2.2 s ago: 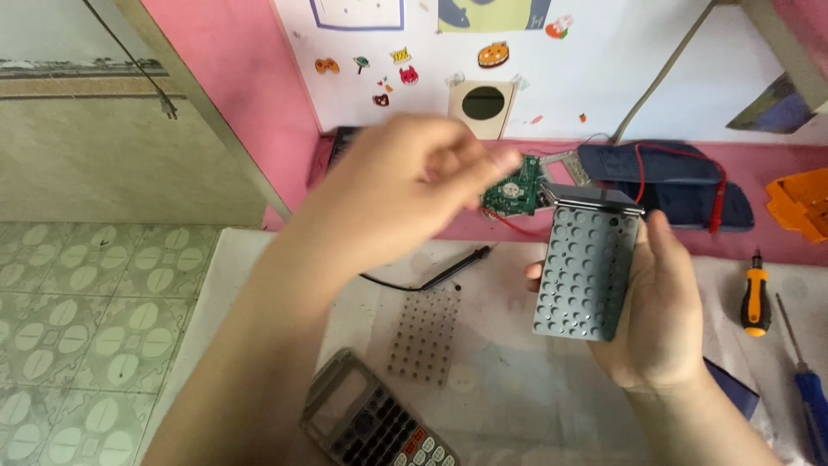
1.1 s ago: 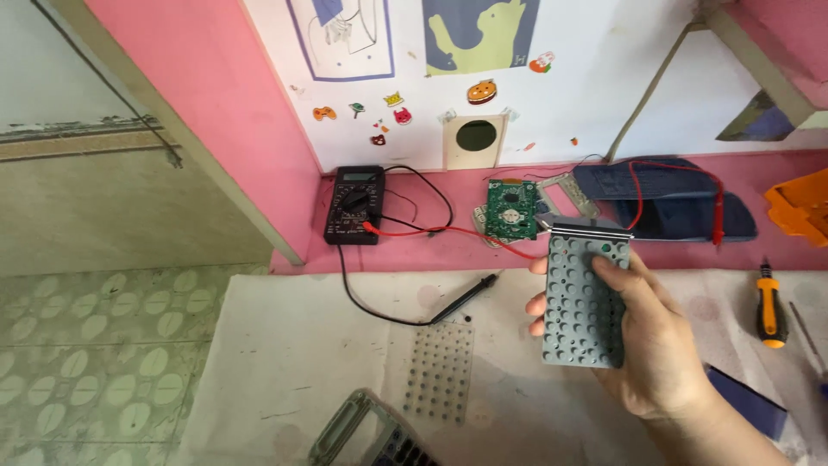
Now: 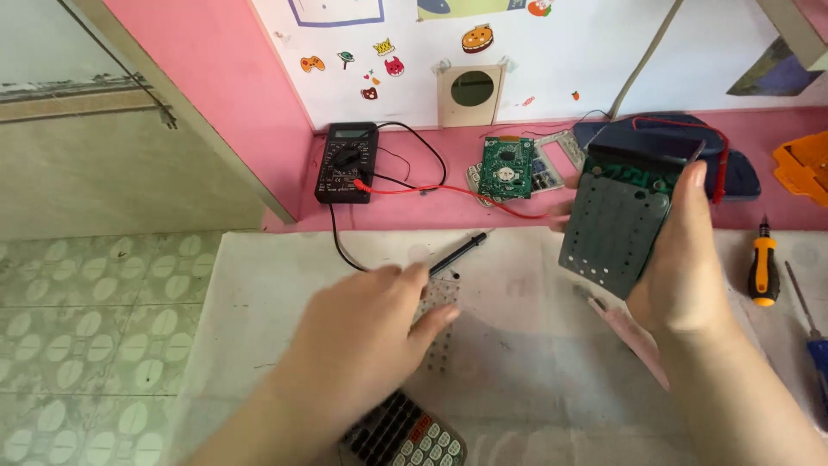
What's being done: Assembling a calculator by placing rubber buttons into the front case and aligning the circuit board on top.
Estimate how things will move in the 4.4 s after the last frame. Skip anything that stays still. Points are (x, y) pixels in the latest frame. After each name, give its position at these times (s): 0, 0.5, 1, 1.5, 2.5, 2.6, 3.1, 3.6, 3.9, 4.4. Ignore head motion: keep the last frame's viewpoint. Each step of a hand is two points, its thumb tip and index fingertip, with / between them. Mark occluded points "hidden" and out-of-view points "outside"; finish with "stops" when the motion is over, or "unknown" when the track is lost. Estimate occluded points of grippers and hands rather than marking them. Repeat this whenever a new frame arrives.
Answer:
green circuit board with attached LCD: (625, 194) (634, 187) (629, 185) (637, 180) (714, 170) (670, 183) (559, 216) (534, 230) (535, 229) (530, 243)
gray rubber keypad membrane: (612, 236) (597, 221) (590, 214) (560, 209) (537, 229) stops
translucent white keypad membrane with black dots: (440, 324) (435, 305) (432, 308) (462, 314) (481, 232) (497, 219) (613, 271) (599, 270) (591, 274) (523, 271)
left hand: (458, 311)/(410, 307) (445, 347)/(424, 319) (437, 353)/(421, 348) (424, 311)/(409, 328) (448, 228)/(453, 238) (477, 235)/(482, 244) (621, 336)/(604, 266) (592, 336)/(593, 282) (548, 322)/(581, 288) (546, 331)/(508, 274)
right hand: (700, 170)/(582, 170) (703, 161)/(605, 141) (684, 167)/(600, 141) (703, 161)/(602, 127) (807, 187)/(799, 92) (759, 194)/(743, 105) (609, 206)/(536, 181) (608, 194)/(531, 194) (619, 196)/(534, 194) (587, 207)/(521, 188)

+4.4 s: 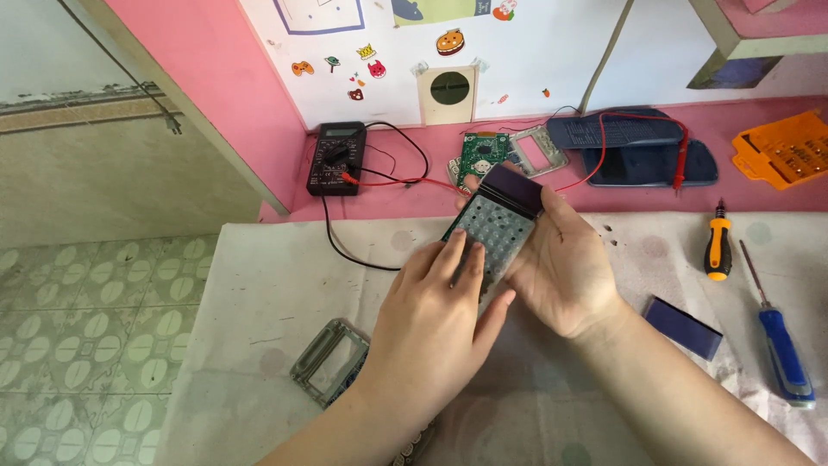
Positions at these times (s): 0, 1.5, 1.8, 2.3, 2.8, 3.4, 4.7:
green circuit board with attached LCD: (497, 220) (497, 221) (498, 219) (501, 224) (487, 252) (443, 326) (405, 364)
translucent white keypad membrane with black dots: (489, 243) (487, 242) (486, 244) (486, 248) (489, 279) (455, 356) hidden
calculator front case with buttons: (349, 378) (349, 378) (349, 378) (349, 378) (349, 378) (366, 387) (348, 366)
left hand: (507, 293)/(475, 246) (493, 294)/(475, 241) (485, 296)/(475, 246) (489, 300)/(477, 243) (250, 313)/(248, 258) (314, 412)/(341, 330) (355, 438)/(355, 320)
right hand: (543, 185)/(489, 172) (547, 180)/(476, 173) (538, 187)/(505, 147) (514, 209)/(460, 206) (492, 216)/(441, 199) (430, 279)/(401, 281) (378, 394)/(380, 313)

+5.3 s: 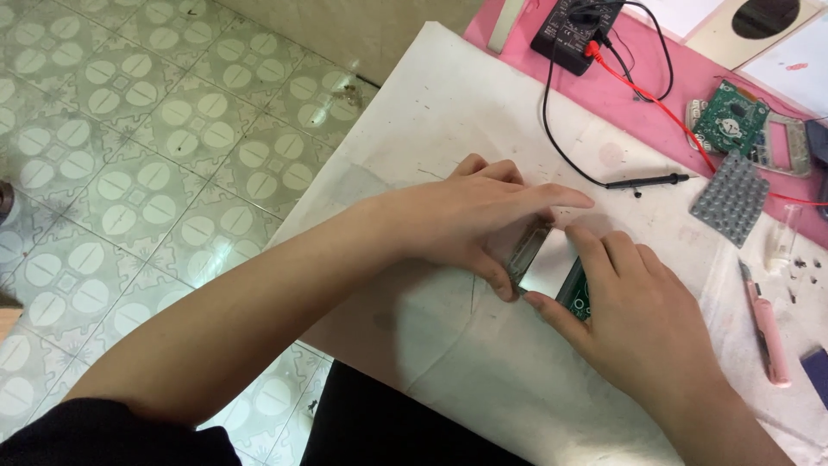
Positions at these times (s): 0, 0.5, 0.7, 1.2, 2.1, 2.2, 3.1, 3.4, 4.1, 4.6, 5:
green circuit board with attached LCD: (578, 290) (575, 291) (576, 291) (580, 291) (569, 292) (567, 292) (575, 292) (573, 294) (589, 298) stops
calculator front case with buttons: (528, 255) (526, 254) (527, 253) (528, 254) (525, 253) (525, 252) (527, 259) (527, 260) (533, 273) (558, 284) (579, 293)
left hand: (508, 303)/(585, 212) (509, 303)/(579, 215) (510, 303)/(579, 214) (510, 303)/(580, 214) (510, 301)/(576, 219) (510, 304)/(576, 218) (534, 274)/(551, 249) (534, 281)/(550, 252) (538, 283)/(558, 252) (540, 303)/(568, 293) (536, 296)/(569, 286)
right hand: (534, 301)/(569, 226) (530, 303)/(570, 225) (534, 303)/(575, 230) (539, 300)/(573, 236) (537, 302)/(567, 219) (540, 298)/(568, 220) (539, 300)/(571, 218) (535, 300)/(573, 215) (596, 343)/(589, 294) (599, 343)/(589, 298) (602, 345)/(588, 302)

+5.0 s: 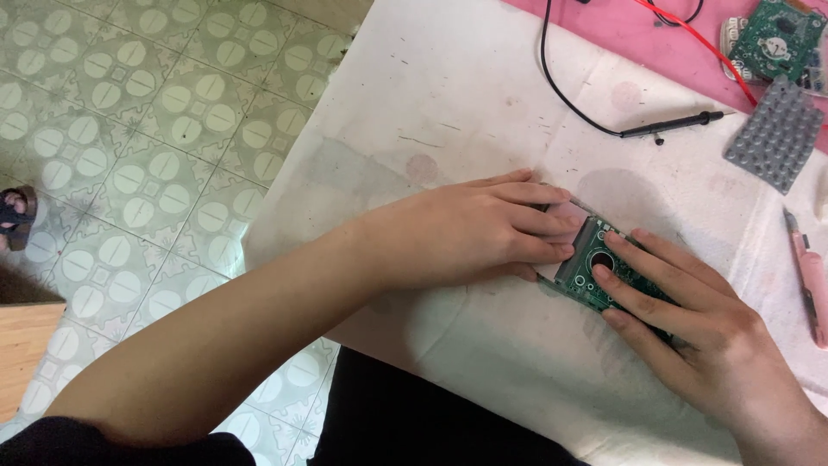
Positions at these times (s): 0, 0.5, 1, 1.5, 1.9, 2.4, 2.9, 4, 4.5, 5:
green circuit board with attached LCD: (602, 267) (624, 270) (633, 275) (636, 276) (637, 282) (637, 282) (637, 283) (637, 278) (633, 277) (629, 281)
calculator front case with buttons: (582, 262) (614, 275) (622, 273) (623, 271) (624, 275) (622, 272) (620, 272) (615, 267) (612, 267) (606, 266)
left hand: (534, 268)/(571, 255) (565, 294)/(563, 261) (584, 292)/(586, 255) (599, 293)/(623, 258) (597, 295)/(632, 259) (591, 296)/(626, 298) (586, 298)/(609, 295) (590, 304)/(633, 292) (612, 310)/(621, 293) (613, 295)/(671, 315)
right hand: (611, 317)/(594, 271) (628, 338)/(690, 229) (640, 340)/(734, 244) (640, 352)/(715, 256) (662, 355)/(720, 271) (655, 355)/(705, 277) (666, 354)/(695, 332) (662, 347)/(679, 334) (661, 347)/(671, 334) (665, 349)/(689, 329)

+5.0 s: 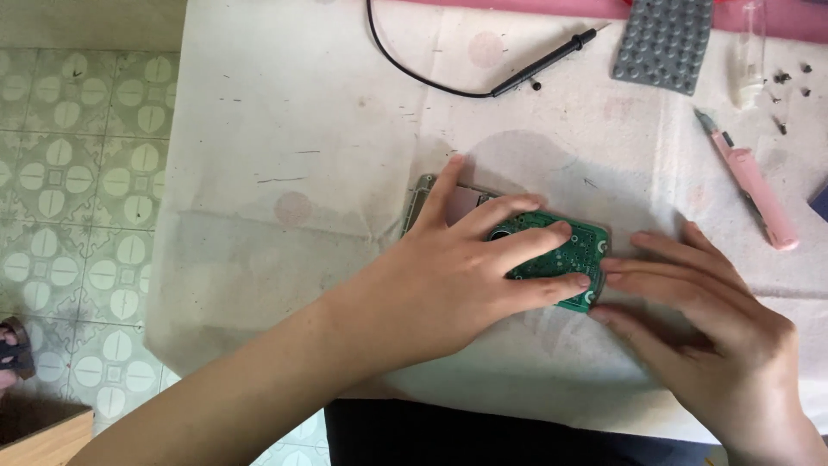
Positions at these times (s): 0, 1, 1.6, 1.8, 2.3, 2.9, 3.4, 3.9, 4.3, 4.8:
left hand: (514, 281)/(577, 285) (554, 303)/(603, 244) (550, 303)/(591, 258) (545, 303)/(578, 262) (548, 309)/(584, 262) (552, 304)/(574, 266) (550, 304)/(570, 262) stops
right hand: (596, 313)/(610, 287) (598, 319)/(613, 285) (605, 320)/(615, 294) (599, 323)/(611, 307) (589, 333)/(605, 312) (602, 344)/(603, 313) (604, 323)/(606, 283) (633, 306)/(619, 270) (620, 306)/(601, 253) (602, 308)/(596, 260)

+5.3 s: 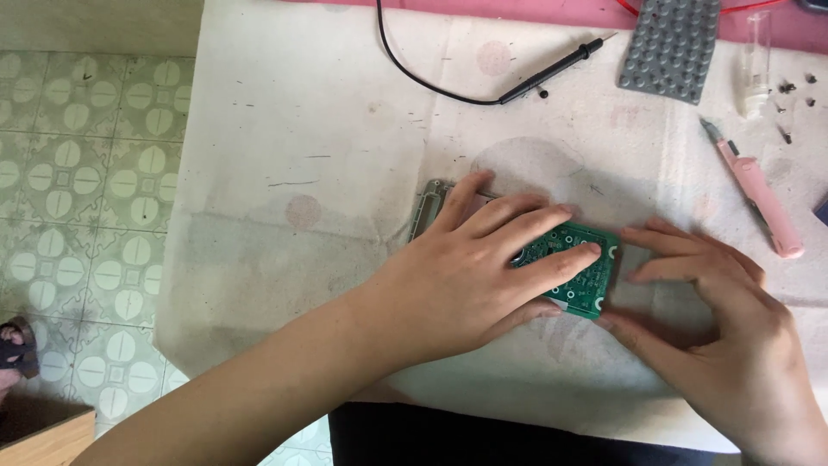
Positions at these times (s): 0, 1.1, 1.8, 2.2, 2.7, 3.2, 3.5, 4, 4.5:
green circuit board with attached LCD: (546, 258) (550, 256) (547, 254) (548, 253) (547, 254) (524, 255) (523, 257) (522, 258) (536, 262)
left hand: (557, 310)/(588, 254) (555, 309)/(582, 252) (554, 308)/(567, 259) (555, 308)/(572, 255) (531, 293)/(576, 247) (452, 283)/(464, 190) (460, 290)/(481, 237) (490, 302)/(503, 236) (511, 296)/(534, 246)
right hand: (603, 318)/(633, 280) (588, 330)/(599, 315) (607, 326)/(613, 306) (593, 340)/(595, 310) (589, 330)/(595, 315) (584, 340)/(588, 310) (552, 332)/(541, 268) (549, 328)/(524, 263) (569, 319)/(561, 251)

